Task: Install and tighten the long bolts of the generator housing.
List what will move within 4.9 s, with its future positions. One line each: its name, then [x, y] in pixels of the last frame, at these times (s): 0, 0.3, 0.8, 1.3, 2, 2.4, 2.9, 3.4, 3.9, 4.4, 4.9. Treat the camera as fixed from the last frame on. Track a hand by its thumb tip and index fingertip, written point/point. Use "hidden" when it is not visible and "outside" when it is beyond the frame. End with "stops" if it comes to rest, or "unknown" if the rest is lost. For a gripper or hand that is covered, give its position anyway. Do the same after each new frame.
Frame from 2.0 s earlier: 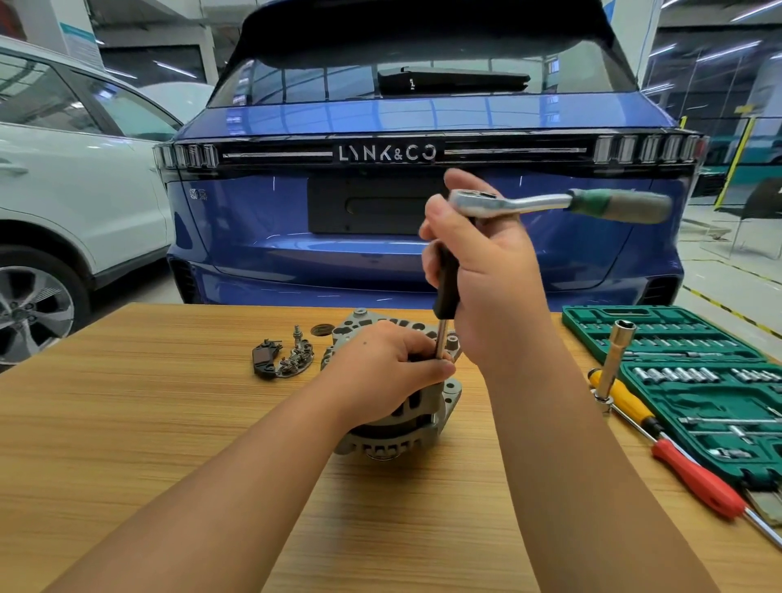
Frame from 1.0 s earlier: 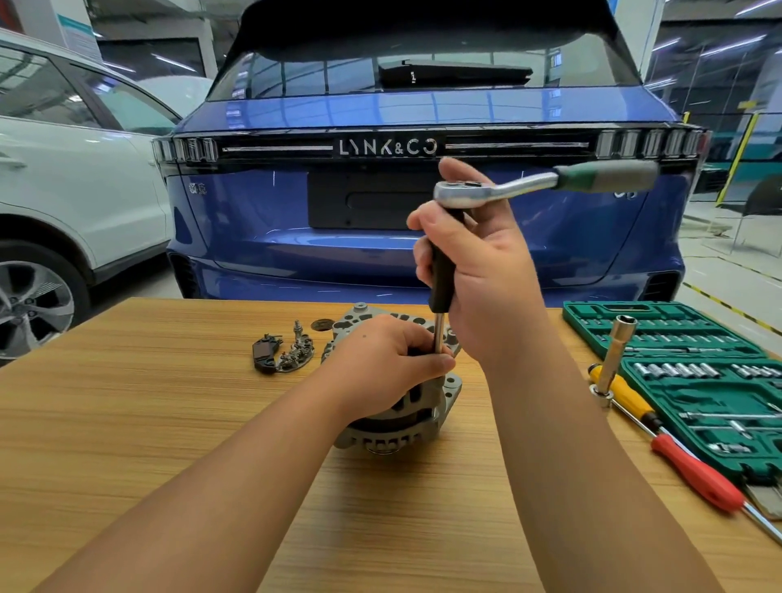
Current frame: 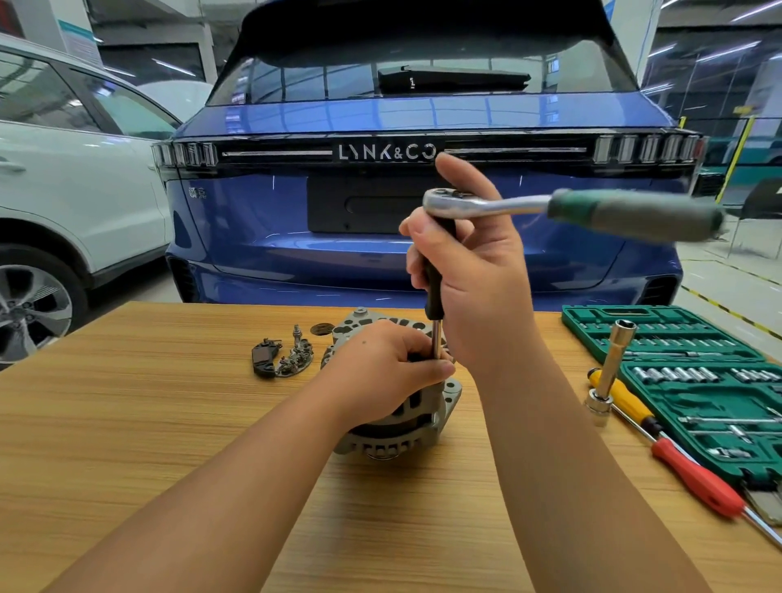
ratchet wrench with green handle: [560, 205] [467, 253] [496, 184] [464, 255] [468, 238] [480, 251] [562, 193] [467, 245] [577, 206] [462, 251] [578, 204]
black-handled socket driver: [435, 302] [435, 305] [453, 304] [435, 305] [435, 304] [432, 304] [440, 303] [435, 303] [442, 302] [435, 304] [445, 304]
right hand: [411, 222]/[426, 166] [442, 231]/[416, 168] [430, 207]/[433, 211] [452, 212]/[416, 170] [414, 226]/[426, 164] [430, 200]/[413, 172] [423, 220]/[437, 173] [457, 190]/[420, 169] [427, 215]/[443, 163] [452, 200]/[419, 168] [429, 216]/[441, 164]

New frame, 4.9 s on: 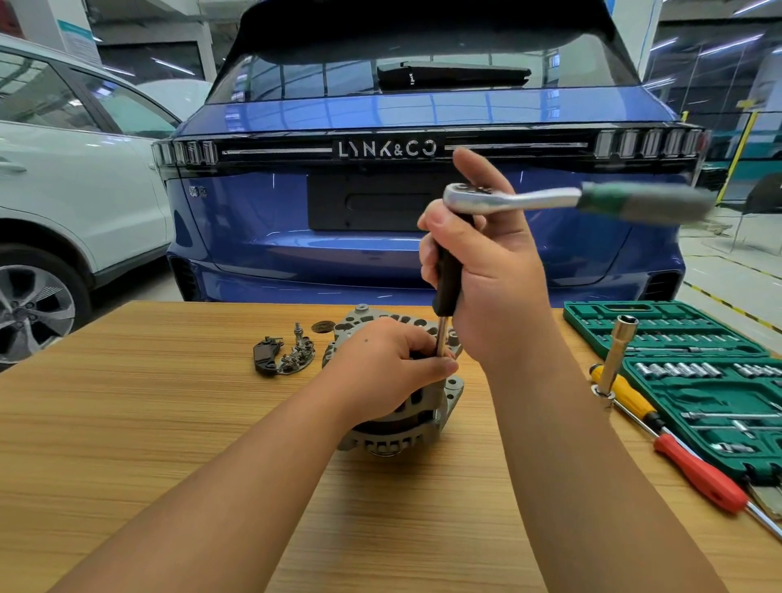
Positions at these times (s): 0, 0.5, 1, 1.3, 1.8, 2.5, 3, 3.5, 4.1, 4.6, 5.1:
black-handled socket driver: [446, 300] [439, 301] [445, 301] [437, 307] [427, 293] [364, 406] [407, 455] [483, 428] [528, 438] [572, 452] [649, 438]
left hand: [456, 358]/[459, 361] [456, 361]/[450, 370] [455, 357]/[458, 361] [457, 355]/[456, 369] [452, 325]/[460, 343] [374, 432]/[371, 480] [424, 467]/[423, 486] [488, 436]/[485, 479] [537, 454]/[533, 487] [582, 472]/[581, 510] [580, 473]/[600, 530]
right hand: [429, 211]/[440, 159] [455, 197]/[422, 160] [431, 203]/[440, 180] [417, 204]/[423, 184] [405, 182]/[412, 159] [425, 401]/[386, 371] [491, 415]/[446, 404] [646, 419]/[610, 390] [658, 485]/[626, 468] [626, 377]/[604, 391] [714, 350]/[656, 367]

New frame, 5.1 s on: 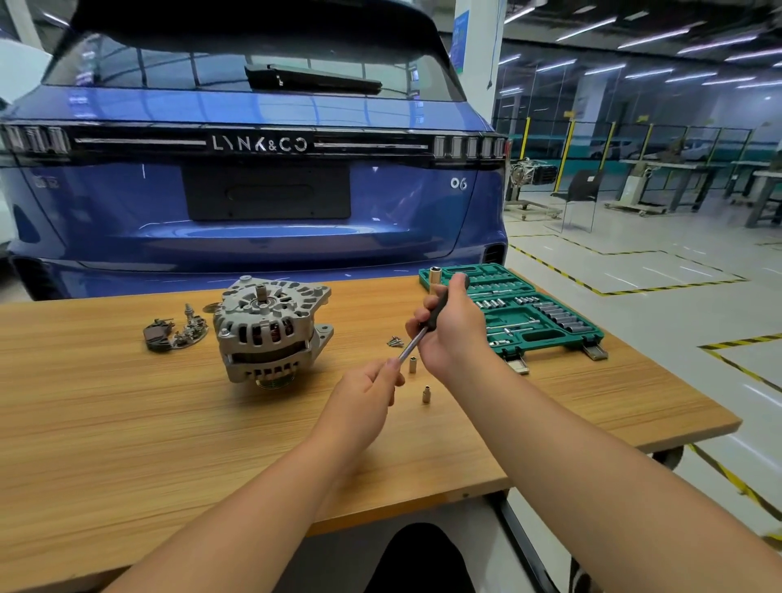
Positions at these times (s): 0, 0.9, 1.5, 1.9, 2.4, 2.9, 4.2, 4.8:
black-handled socket driver: [426, 328] [427, 325] [472, 309] [455, 373] [446, 377] [447, 375] [430, 374] [430, 374]
small steel socket: hidden hidden [383, 364] [405, 374] [420, 376] [421, 377] [380, 362] [380, 362]
left hand: [391, 354]/[404, 385] [395, 345]/[399, 381] [386, 365]/[397, 376] [412, 376]/[409, 369] [418, 381]/[414, 369] [417, 385]/[413, 363] [200, 334]/[212, 349] [204, 314]/[227, 333]
right hand: [456, 274]/[431, 288] [461, 277]/[439, 291] [480, 272]/[468, 277] [432, 351]/[448, 359] [434, 367]/[442, 366] [432, 354]/[448, 362] [341, 288]/[329, 303] [337, 287]/[353, 308]

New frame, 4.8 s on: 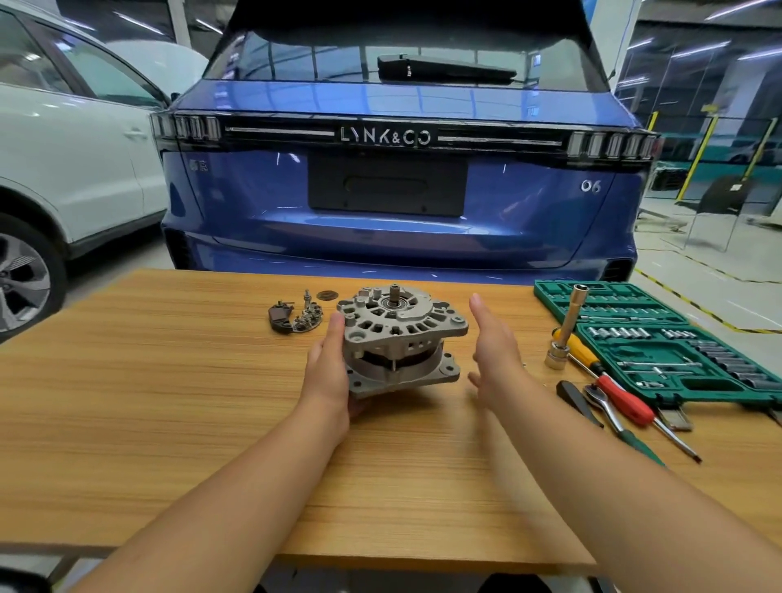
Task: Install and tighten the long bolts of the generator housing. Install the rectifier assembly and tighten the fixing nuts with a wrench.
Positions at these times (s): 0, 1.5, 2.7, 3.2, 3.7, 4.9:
silver generator housing: [398, 340] [397, 361] stops
curved metal rectifier with stud: [308, 315] [308, 315] [312, 316] [313, 329] [314, 335] hidden
black regulator brush holder: [280, 318] [280, 318] hidden [299, 329] [300, 337] [298, 351]
left hand: [341, 309]/[353, 329] [319, 350]/[268, 320] [322, 321]/[293, 311] [320, 337]/[292, 321] [324, 342]/[294, 325] [339, 370]/[349, 347]
right hand: [472, 297]/[477, 319] [483, 331]/[455, 351] [467, 327]/[445, 352] [468, 328]/[445, 353] [467, 330]/[445, 352] [464, 331]/[444, 344]

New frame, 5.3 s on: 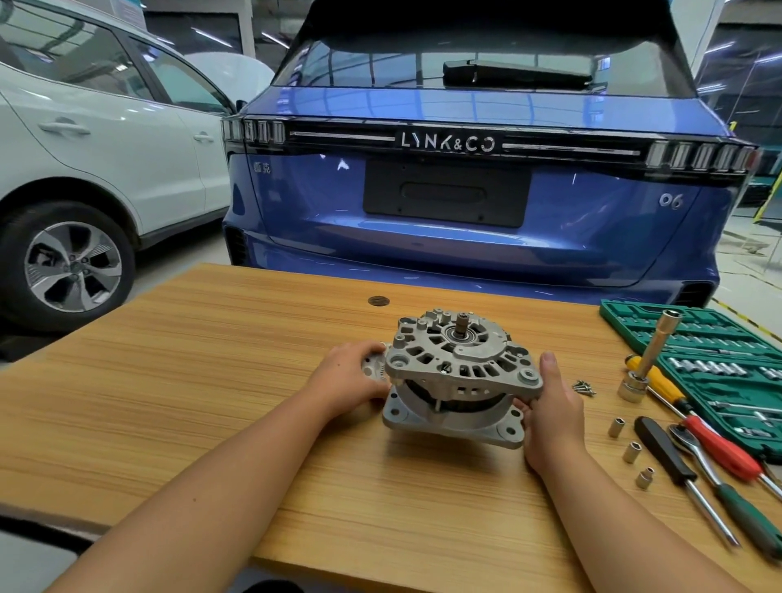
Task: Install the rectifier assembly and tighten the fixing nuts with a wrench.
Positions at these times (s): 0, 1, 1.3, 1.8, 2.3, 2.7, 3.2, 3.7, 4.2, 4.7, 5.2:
curved metal rectifier with stud: [375, 366] [297, 397] [312, 387] [314, 391] [317, 406] [312, 383] [321, 345] [470, 318] [475, 322] [470, 325] [475, 330]
black regulator brush holder: [330, 369] [260, 410] [253, 417] [266, 423] [267, 419] [274, 399] [278, 361] [433, 325] stops
left hand: [394, 383]/[388, 352] [290, 442]/[279, 373] [276, 458]/[277, 395] [278, 452]/[281, 396] [283, 454]/[281, 400] [288, 435]/[286, 374] [296, 404]/[295, 336] [461, 359]/[448, 302] [469, 348]/[454, 306] [454, 315]/[458, 304] [455, 321]/[453, 305]
right hand: [544, 352]/[516, 368] [291, 424]/[313, 420] [302, 409]/[320, 387] [321, 389]/[328, 382] [320, 407]/[325, 386] [315, 388]/[318, 365] [322, 349]/[329, 323] [478, 321]/[480, 295] [479, 314]/[486, 304] [486, 309]/[476, 308] [486, 313]/[482, 315]

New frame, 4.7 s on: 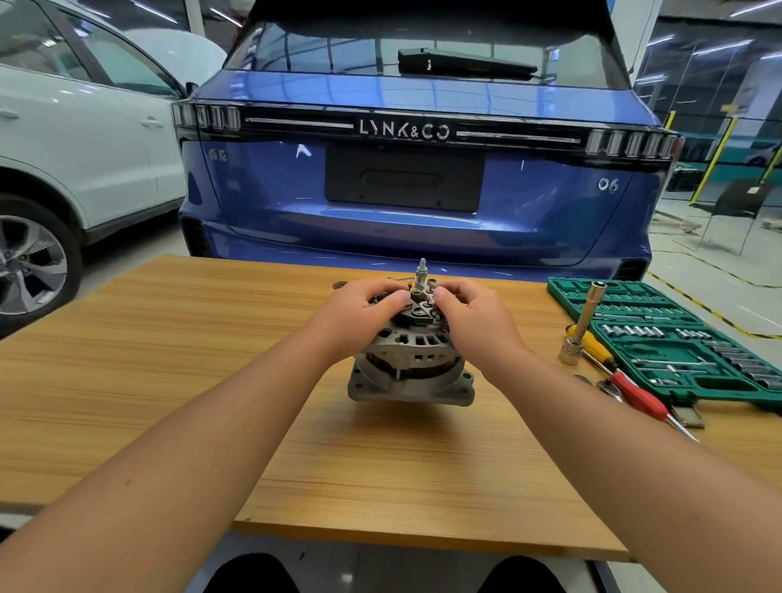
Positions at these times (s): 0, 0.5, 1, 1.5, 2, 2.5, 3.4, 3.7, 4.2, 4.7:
small silver screw: hidden hidden hidden hidden hidden hidden hidden [515, 338] [480, 293] [441, 300]
left hand: [407, 292]/[411, 282] [408, 297]/[407, 283] [412, 296]/[407, 283] [411, 296]/[408, 285] [412, 297]/[409, 285] [411, 297]/[406, 284] [407, 297]/[405, 286] [409, 299]/[405, 286] [401, 286]/[410, 291] [390, 284]/[406, 287]
right hand: [436, 285]/[428, 285] [436, 289]/[433, 291] [436, 287]/[431, 290] [436, 287]/[428, 292] [440, 288]/[428, 287] [479, 262]/[461, 272] [537, 358]/[546, 358] [516, 339]/[516, 333] [486, 293]/[473, 284] [448, 297]/[439, 289]

